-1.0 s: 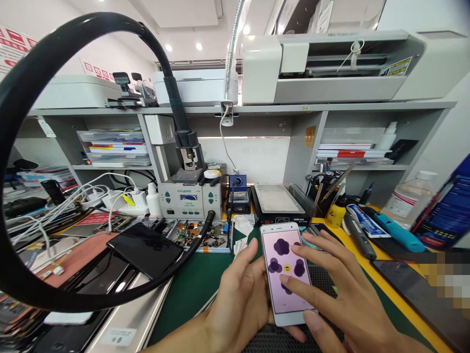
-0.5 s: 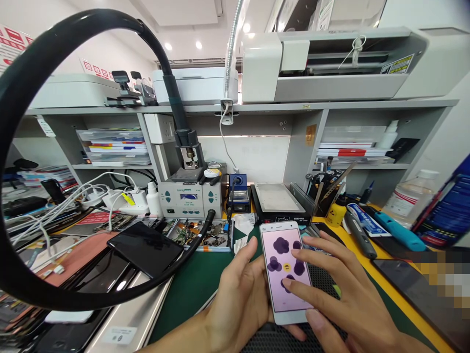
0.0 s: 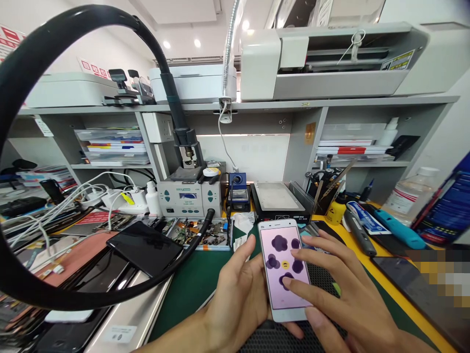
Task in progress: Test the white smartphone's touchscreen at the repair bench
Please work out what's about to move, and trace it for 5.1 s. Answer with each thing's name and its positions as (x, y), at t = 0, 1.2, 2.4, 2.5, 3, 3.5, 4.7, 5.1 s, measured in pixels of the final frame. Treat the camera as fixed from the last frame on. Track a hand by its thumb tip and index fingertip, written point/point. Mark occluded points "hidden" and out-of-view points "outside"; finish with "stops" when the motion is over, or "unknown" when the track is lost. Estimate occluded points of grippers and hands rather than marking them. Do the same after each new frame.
right hand: (316, 300)/(295, 291) (319, 303)/(294, 289) (310, 304)/(283, 275) (308, 303)/(281, 273) (316, 304)/(292, 284) (307, 302)/(281, 273) (315, 306)/(290, 287) (308, 304)/(281, 275)

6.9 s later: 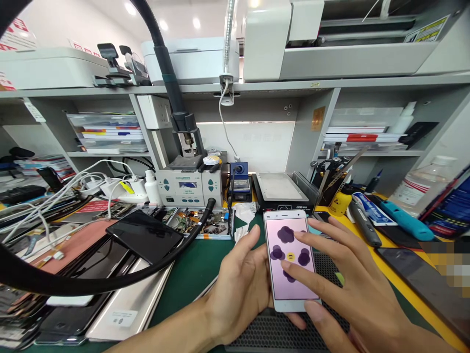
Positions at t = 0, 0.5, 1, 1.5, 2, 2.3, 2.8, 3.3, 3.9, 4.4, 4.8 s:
right hand: (316, 295)/(291, 273) (309, 292)/(282, 263) (307, 291)/(281, 262) (307, 289)/(282, 260) (308, 290)/(282, 261) (305, 288)/(282, 261) (304, 288)/(280, 261) (305, 288)/(284, 263) (304, 285)/(282, 261) stops

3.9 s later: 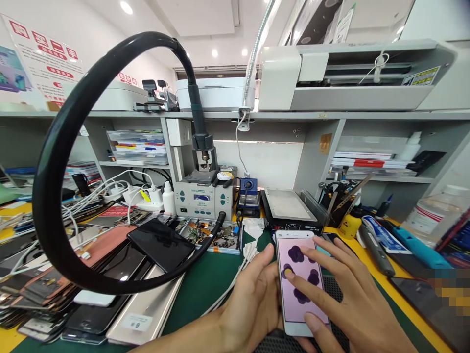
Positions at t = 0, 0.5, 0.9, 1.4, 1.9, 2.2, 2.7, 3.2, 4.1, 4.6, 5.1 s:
right hand: (314, 305)/(293, 279) (312, 304)/(292, 278) (313, 304)/(292, 280) (315, 302)/(294, 280) (321, 305)/(297, 286) (313, 304)/(289, 278) (312, 303)/(287, 279) (319, 304)/(294, 284) (318, 305)/(293, 286) (310, 313)/(287, 290) (307, 291)/(288, 255)

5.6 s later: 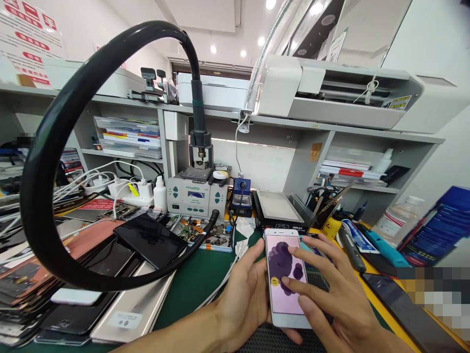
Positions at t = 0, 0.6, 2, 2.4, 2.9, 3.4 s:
right hand: (309, 297)/(289, 284) (296, 296)/(277, 267) (307, 311)/(282, 298) (323, 301)/(300, 299) (319, 279)/(294, 254) (299, 287)/(280, 251)

